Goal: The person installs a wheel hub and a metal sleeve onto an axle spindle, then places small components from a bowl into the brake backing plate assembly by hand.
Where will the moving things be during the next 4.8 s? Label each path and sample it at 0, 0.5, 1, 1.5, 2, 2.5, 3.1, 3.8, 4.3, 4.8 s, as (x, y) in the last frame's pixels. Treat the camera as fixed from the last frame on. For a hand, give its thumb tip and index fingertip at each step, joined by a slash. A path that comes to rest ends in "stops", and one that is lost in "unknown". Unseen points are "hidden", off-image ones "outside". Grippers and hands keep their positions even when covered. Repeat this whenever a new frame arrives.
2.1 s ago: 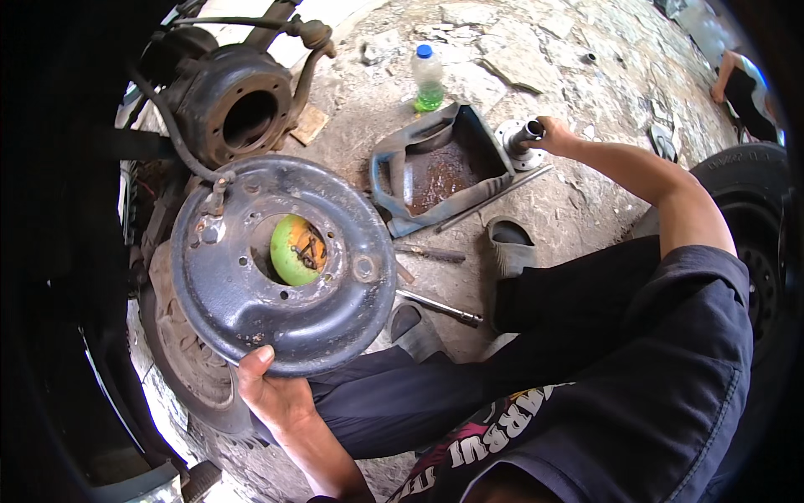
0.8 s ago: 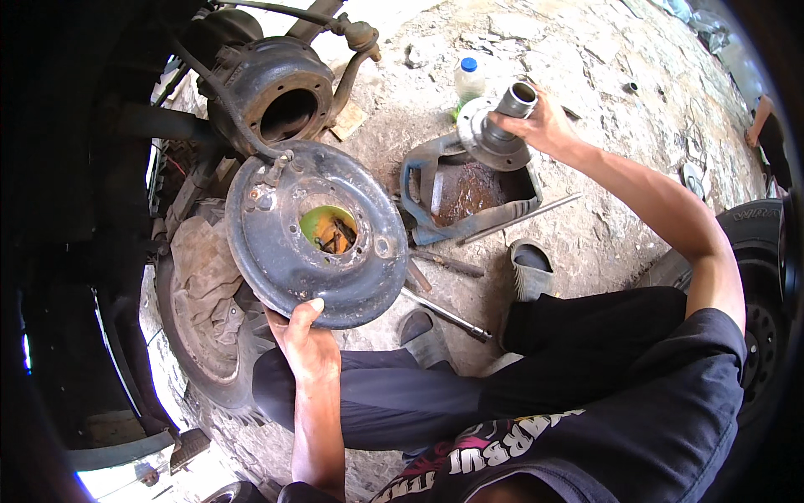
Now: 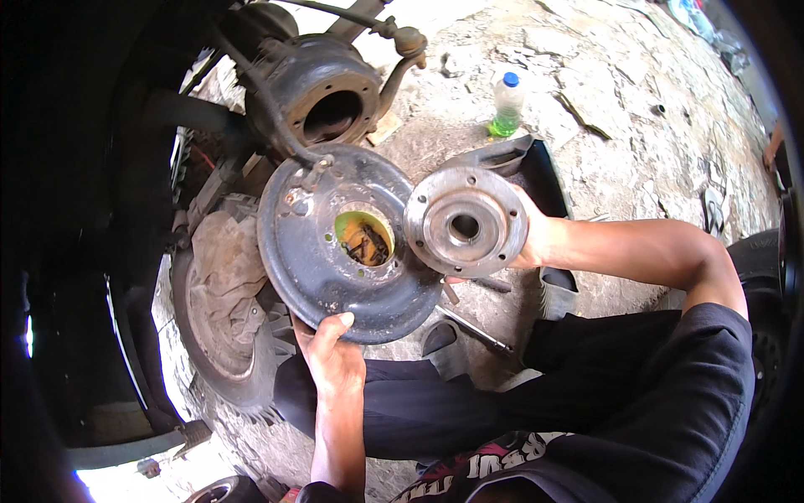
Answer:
black brake backing plate with shoes: (352, 243) (352, 244) (351, 244) (349, 245) (344, 256) (340, 263) (349, 270) (351, 271) (378, 246) (410, 220)
flanged steel axle spindle: (466, 223) (457, 212) (445, 208) (417, 214) (386, 235) (386, 244) (377, 236) (369, 247) (378, 231) (397, 217)
left hand: (345, 320)/(308, 277) (343, 320)/(310, 276) (346, 321)/(310, 275) (344, 319)/(314, 275) (345, 335)/(311, 286) (346, 341)/(313, 290) (325, 349)/(317, 294) (310, 353)/(316, 298) (308, 313)/(324, 277) (325, 266)/(353, 243)
right hand: (477, 172)/(435, 200) (500, 132)/(439, 176) (486, 123)/(431, 166) (434, 141)/(389, 182) (379, 173)/(373, 207) (364, 191)/(383, 211) (344, 192)/(404, 183) (437, 139)/(450, 178) (420, 164)/(438, 180) (468, 142)/(480, 161)

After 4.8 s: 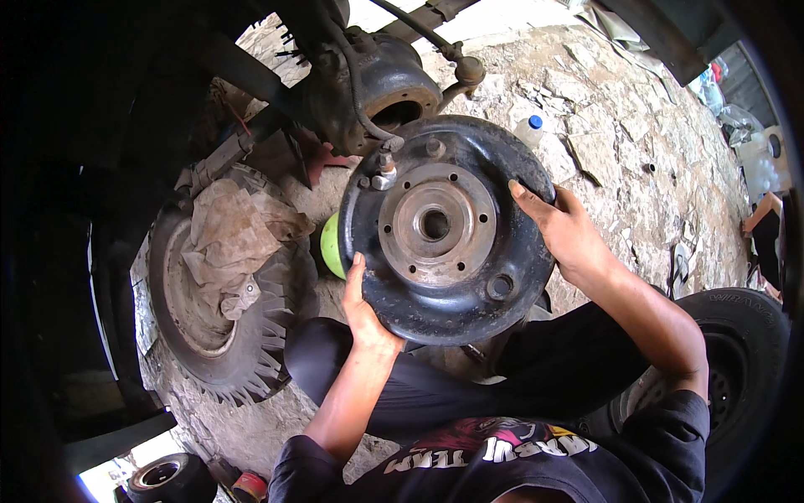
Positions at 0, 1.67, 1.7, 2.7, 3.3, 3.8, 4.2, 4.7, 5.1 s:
black brake backing plate with shoes: (447, 230) (430, 226) (430, 225) (447, 220) (446, 221) (449, 219) stops
flanged steel axle spindle: (436, 225) (431, 226) (430, 226) (448, 217) stops
left hand: (355, 257)/(380, 239) (344, 247)/(361, 236) (342, 247)/(362, 235) (459, 252)/(422, 183) (458, 256)/(425, 181) (465, 258)/(432, 182) (456, 256)/(436, 180) (459, 246)/(432, 177) (458, 246)/(429, 177)
right hand: (518, 180)/(513, 193) (500, 218)/(486, 214) (501, 219)/(487, 219) (529, 219)/(520, 215) (528, 224)/(515, 218) (532, 224)/(513, 208) (531, 221)/(512, 206) stops

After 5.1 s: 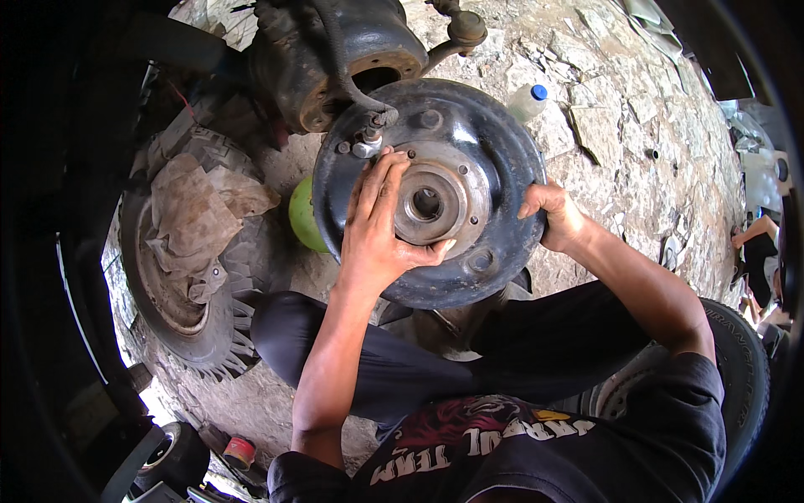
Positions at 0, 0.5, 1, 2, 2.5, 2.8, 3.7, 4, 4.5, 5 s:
black brake backing plate with shoes: (428, 194) (429, 197) (419, 210) (414, 207) (406, 210) (412, 221) (413, 218) (445, 201) (425, 220) (394, 242)
flanged steel axle spindle: (427, 202) (428, 203) (425, 204) (428, 200) (424, 197) (428, 200) (407, 191) (396, 243) (398, 260) (391, 283)
left hand: (436, 236)/(406, 159) (290, 197)/(311, 187) (283, 254)/(336, 211) (354, 281)/(374, 229) (366, 279)/(378, 234) (383, 275)/(386, 234) (315, 200)/(358, 185) (392, 169)/(428, 154) (335, 216)/(365, 179) (299, 267)/(300, 208)
right hand: (520, 208)/(501, 186) (524, 200)/(503, 184) (518, 189)/(491, 185) (450, 320)/(411, 247) unknown

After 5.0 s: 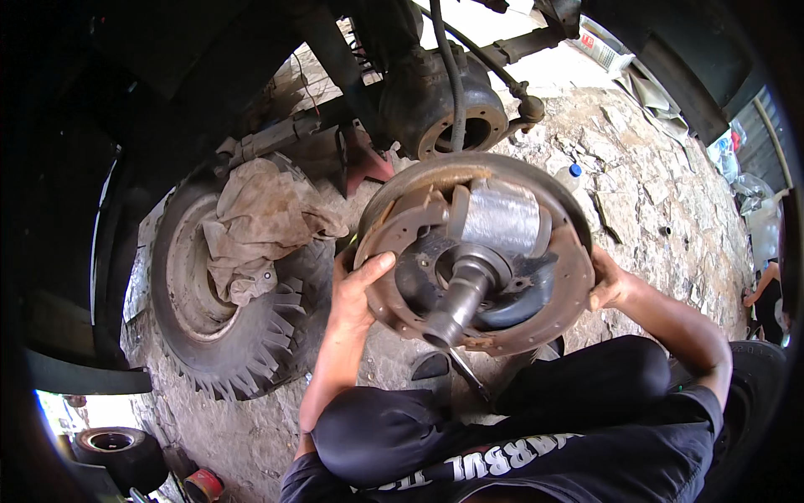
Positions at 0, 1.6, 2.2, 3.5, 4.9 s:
black brake backing plate with shoes: (475, 251) (461, 239) (465, 240) (474, 244) (472, 239)
flanged steel axle spindle: (466, 289) (453, 266) (456, 278) (469, 279) (469, 267)
left hand: (388, 260)/(389, 222) (393, 235)/(392, 208) (391, 243)/(394, 215) (392, 275)/(397, 238) (391, 278)/(392, 236)

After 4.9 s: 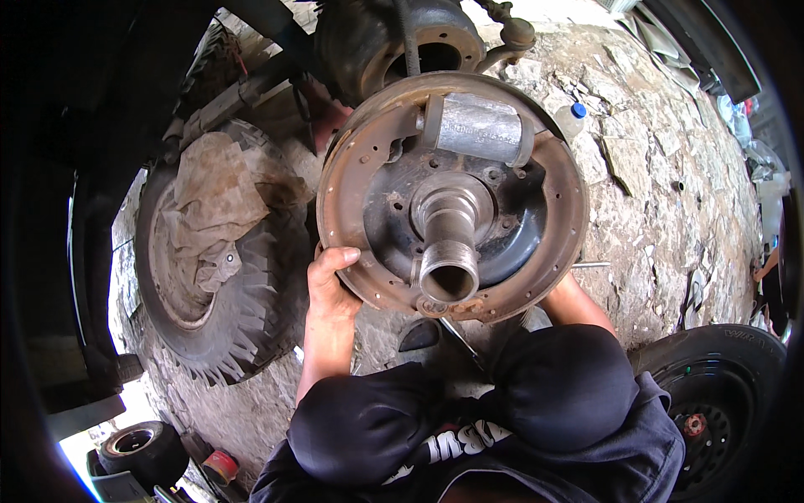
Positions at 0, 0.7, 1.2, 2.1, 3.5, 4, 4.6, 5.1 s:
flanged steel axle spindle: (450, 231) (462, 248) (457, 238) (461, 242) (465, 236) (464, 238) (465, 237) (462, 232)

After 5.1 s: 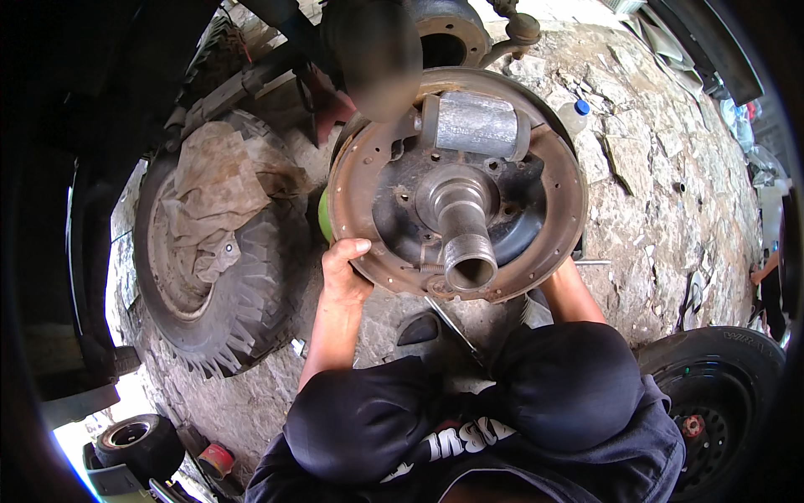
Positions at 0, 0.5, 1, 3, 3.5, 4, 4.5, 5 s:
black brake backing plate with shoes: (457, 185) (460, 188) (457, 185) (446, 133) (427, 86) (430, 78) (421, 70) (424, 67)
flanged steel axle spindle: (464, 224) (461, 235) (463, 227) (467, 187) (457, 133) (465, 121) (456, 111) (457, 112)
left hand: (360, 245)/(371, 197) (359, 245)/(365, 198) (358, 250)/(367, 195) (360, 220)/(346, 156) (351, 168)/(341, 109) (359, 158)/(338, 106) (352, 149)/(329, 95) (352, 141)/(336, 94)

